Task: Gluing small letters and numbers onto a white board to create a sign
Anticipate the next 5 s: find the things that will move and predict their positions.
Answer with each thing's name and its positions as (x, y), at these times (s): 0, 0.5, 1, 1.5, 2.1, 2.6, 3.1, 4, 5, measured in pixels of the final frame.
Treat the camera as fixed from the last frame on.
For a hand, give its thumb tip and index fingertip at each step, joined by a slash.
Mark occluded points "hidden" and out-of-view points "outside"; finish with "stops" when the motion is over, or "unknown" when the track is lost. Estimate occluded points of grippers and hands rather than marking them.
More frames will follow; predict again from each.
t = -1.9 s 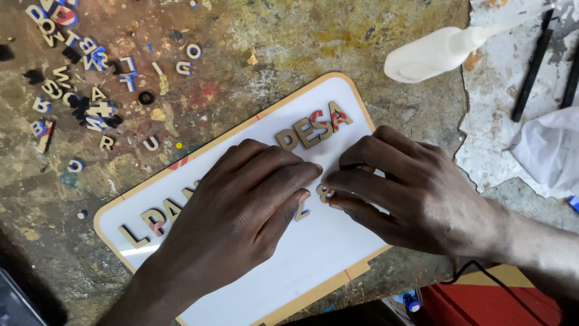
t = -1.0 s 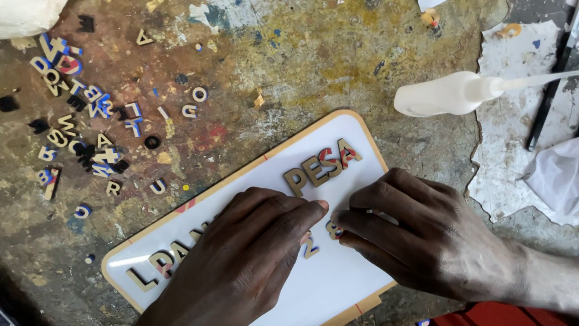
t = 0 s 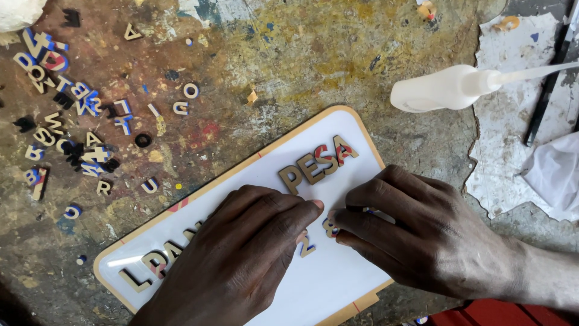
small wooden number 8: (331, 227) (331, 227) (331, 229) (352, 260) (344, 259) (341, 255) (342, 256) (340, 245) (354, 253)
left hand: (299, 236)/(319, 206) (298, 236)/(318, 207) (311, 241)/(319, 212) (335, 264)/(332, 239) (331, 266)/(330, 237) (332, 259)/(331, 227) (335, 259)/(333, 237) (330, 253)/(331, 226) (343, 264)/(352, 245)
right hand: (339, 238)/(344, 225) (338, 238)/(343, 225) (340, 238)/(340, 219) (375, 291)/(372, 281) (385, 288)/(370, 281) (368, 271)/(358, 262) (359, 269)/(358, 270) (358, 252)/(364, 250) (376, 247)/(378, 250)

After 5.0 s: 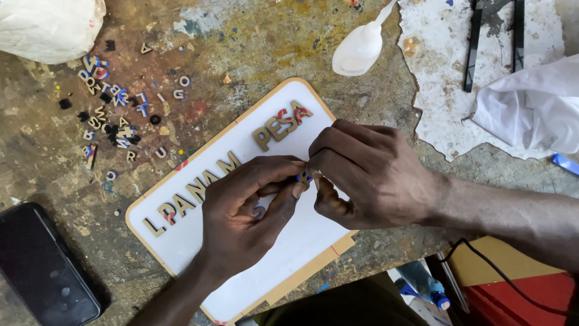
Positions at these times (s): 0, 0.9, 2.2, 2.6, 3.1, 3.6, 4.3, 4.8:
small wooden number 8: (304, 177) (293, 171) (294, 186) (296, 178) stops
left hand: (299, 188)/(303, 171) (285, 184)/(283, 160) (288, 199)/(296, 174) (293, 193)/(294, 170) (292, 190)/(289, 164) (289, 187)/(289, 169) (296, 191)/(297, 168) (291, 192)/(291, 165)
right hand: (319, 169)/(321, 171) (307, 177)/(299, 162) (317, 175)/(314, 165) (320, 181)/(314, 174) (319, 179)/(310, 175) (303, 177)/(294, 156) (307, 182)/(310, 181) (313, 186)/(312, 176)

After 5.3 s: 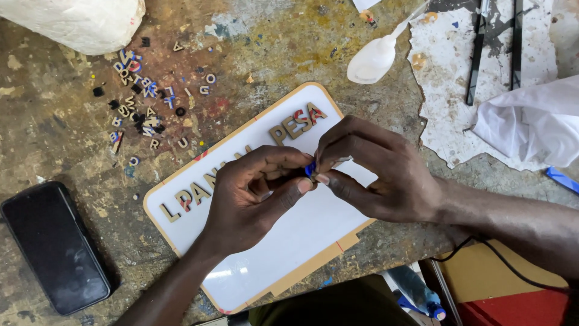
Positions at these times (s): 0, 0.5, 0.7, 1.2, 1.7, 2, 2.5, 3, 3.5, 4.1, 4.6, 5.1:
small wooden number 8: (311, 170) (309, 182) (309, 175) (300, 165) (297, 158) (307, 164) (317, 167) (303, 174) (291, 163) (281, 155) (284, 156) (286, 159)
white glue bottle with long nozzle: (373, 60) (373, 60) (373, 60) (373, 60) (373, 60) (373, 60) (373, 60) (373, 60) (381, 60) (392, 109) (386, 126) (386, 128)
left hand: (307, 185)/(307, 162) (298, 185)/(304, 162) (304, 184)/(308, 167) (295, 180)/(291, 157) (288, 163)/(287, 154) (292, 170)/(292, 159) (307, 181)/(307, 163) (300, 182)/(296, 167) (286, 172)/(284, 160) (276, 164)/(276, 155) (278, 166)/(277, 157) (282, 167)/(280, 159)
right hand: (323, 178)/(320, 168) (326, 183)/(325, 175) (325, 179)/(323, 171) (527, 28)/(531, 13) (423, 56)/(451, 74) (317, 175)/(311, 161) (322, 168)/(331, 171) (383, 108)/(382, 109) (369, 83)/(360, 31) (377, 128)/(375, 105) (369, 145)/(371, 115) (369, 149)/(368, 116)

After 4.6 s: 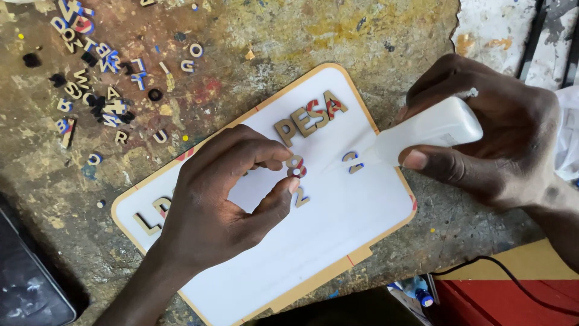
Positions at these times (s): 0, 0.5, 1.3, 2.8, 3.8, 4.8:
small wooden number 8: (296, 167) (298, 171) (298, 172) (298, 172) (300, 172) (310, 180)
white glue bottle with long nozzle: (427, 132) (427, 136) (426, 137) (439, 135) (437, 132) (470, 44)
left hand: (287, 179)/(288, 169) (292, 180)/(291, 171) (293, 181)/(291, 174) (293, 181)/(293, 174) (293, 182)/(297, 173) (306, 185)/(302, 180)
right hand: (406, 158)/(408, 117) (405, 163)/(405, 118) (405, 166)/(402, 120) (411, 160)/(413, 123) (411, 158)/(410, 117) (456, 74)/(462, 8)

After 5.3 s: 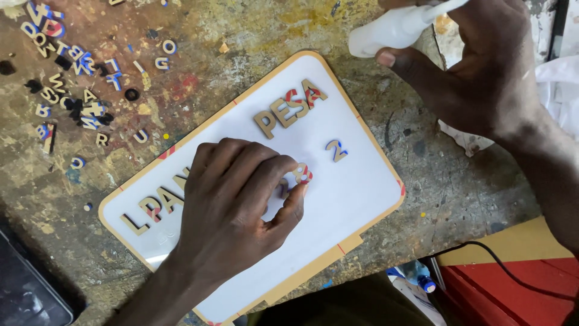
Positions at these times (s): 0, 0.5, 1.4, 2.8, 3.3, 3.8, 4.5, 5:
small wooden number 8: (302, 174) (305, 169) (317, 168) (308, 168) (307, 168) (307, 168) (318, 186) (318, 186)
left hand: (303, 178)/(293, 173) (309, 173)/(295, 174) (305, 180)/(297, 170) (281, 168)/(289, 159) (283, 167)/(288, 158) (282, 167)/(289, 160) (229, 168)/(230, 153) (169, 160)/(163, 145)
right hand: (382, 49)/(394, 17) (381, 166)/(374, 137) (328, 175)/(315, 156) (320, 177)/(311, 159) (320, 175)/(309, 158) (323, 177)/(310, 157) (432, 78)/(417, 77) outside

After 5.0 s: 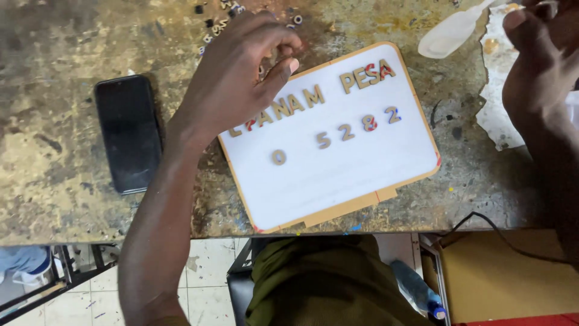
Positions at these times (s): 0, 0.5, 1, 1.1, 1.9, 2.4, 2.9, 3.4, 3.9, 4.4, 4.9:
white glue bottle with long nozzle: (448, 34) (453, 30) (387, 80) (365, 87) (370, 78) (378, 77) (382, 77) (382, 80) (378, 81) (379, 81) (374, 84)
left hand: (293, 58)/(293, 49) (233, 184)/(225, 137) (248, 159)/(246, 123) (225, 107)/(229, 87) (237, 55)/(234, 48) (219, 26)/(229, 25) outside outside (257, 24)/(274, 1) (248, 27)/(260, 2) (264, 32)/(272, 22)
right hand: (519, 16)/(522, 17) (434, 49)/(460, 15) (377, 100)/(379, 68) (358, 103)/(356, 76) (362, 93)/(362, 67) (367, 95)/(367, 74) (373, 95)/(379, 66) (367, 98)/(374, 73) (362, 100)/(375, 81) (361, 100)/(376, 82) (357, 101)/(373, 82)

